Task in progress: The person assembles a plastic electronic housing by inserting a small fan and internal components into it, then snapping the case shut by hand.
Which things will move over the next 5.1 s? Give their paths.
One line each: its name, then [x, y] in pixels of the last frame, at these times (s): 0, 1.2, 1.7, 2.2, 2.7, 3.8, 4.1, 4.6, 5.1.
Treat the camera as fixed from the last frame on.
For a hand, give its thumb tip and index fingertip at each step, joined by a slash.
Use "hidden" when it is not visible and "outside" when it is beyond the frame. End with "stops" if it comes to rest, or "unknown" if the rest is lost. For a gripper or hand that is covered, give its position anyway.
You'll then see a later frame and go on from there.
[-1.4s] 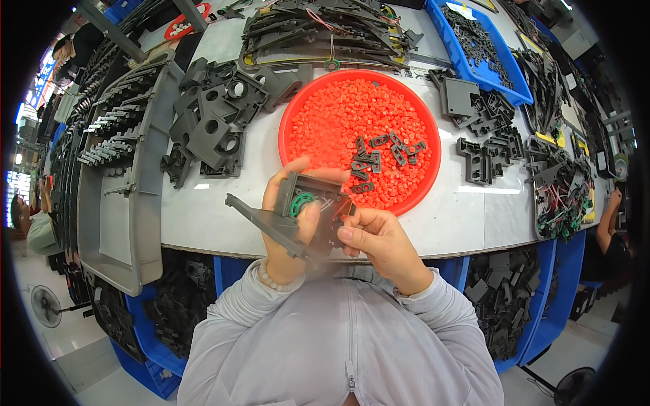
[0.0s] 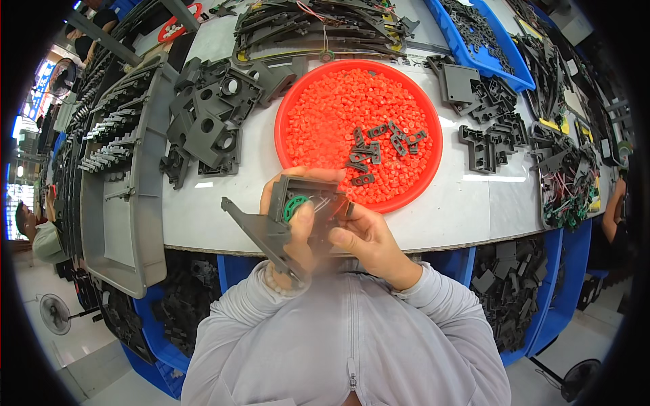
dark gray housing with long arm, green insert and wires: [303, 216] [305, 209] [303, 204] [313, 191] [310, 192] [329, 196] [320, 202] [318, 204] [312, 202]
dark gray plastic cover: [475, 148] [475, 148] [475, 148] [475, 148] [475, 148] [457, 172] [471, 171] [315, 212] [307, 219]
left hand: [304, 204]/[303, 167] [312, 196]/[306, 160] [311, 189]/[304, 158] [314, 182]/[310, 153] [303, 172]/[310, 150] [325, 184]/[328, 152] [290, 196]/[328, 153] [256, 218]/[330, 157] [277, 224]/[327, 155]
right hand: [332, 232]/[318, 203] [344, 216]/[350, 190] [354, 212]/[333, 195] [359, 209]/[341, 191] [469, 165]/[480, 159] [458, 181]/[472, 157] [469, 182]/[483, 145] [363, 231]/[349, 172] [359, 231]/[341, 172]

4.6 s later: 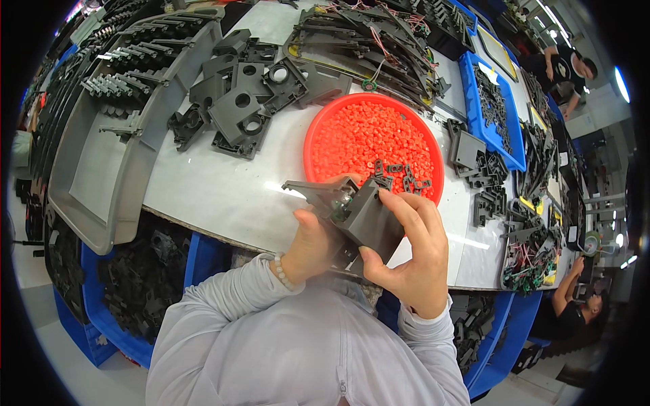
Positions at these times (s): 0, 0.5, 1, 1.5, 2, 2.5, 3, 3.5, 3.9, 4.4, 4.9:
dark gray housing with long arm, green insert and wires: [343, 215] [338, 211] [335, 205] [330, 209] [328, 210] [327, 207] [323, 209] [325, 206] [334, 187] [265, 167] [100, 154]
dark gray plastic cover: [374, 221] [362, 225] [362, 221] [389, 217] [390, 223] [391, 220] [376, 217] [377, 213] [366, 204] [253, 195] [96, 156]
left hand: [289, 210]/[358, 177] [310, 222]/[354, 174] [324, 229]/[355, 182] [279, 193]/[349, 173] [268, 184]/[342, 172] [280, 178]/[344, 174] [308, 186]/[336, 161] [305, 197]/[337, 157] [290, 163]/[339, 156] [240, 173]/[274, 143] [102, 149]/[95, 139]
right hand: [372, 250]/[385, 196] [368, 249]/[377, 193] [353, 252]/[368, 188] [333, 268]/[382, 194] [325, 269]/[376, 197] [322, 262]/[372, 195] [321, 265]/[366, 192] [343, 221]/[336, 191] [318, 226]/[363, 175] [322, 248]/[339, 187] [405, 224]/[412, 206]

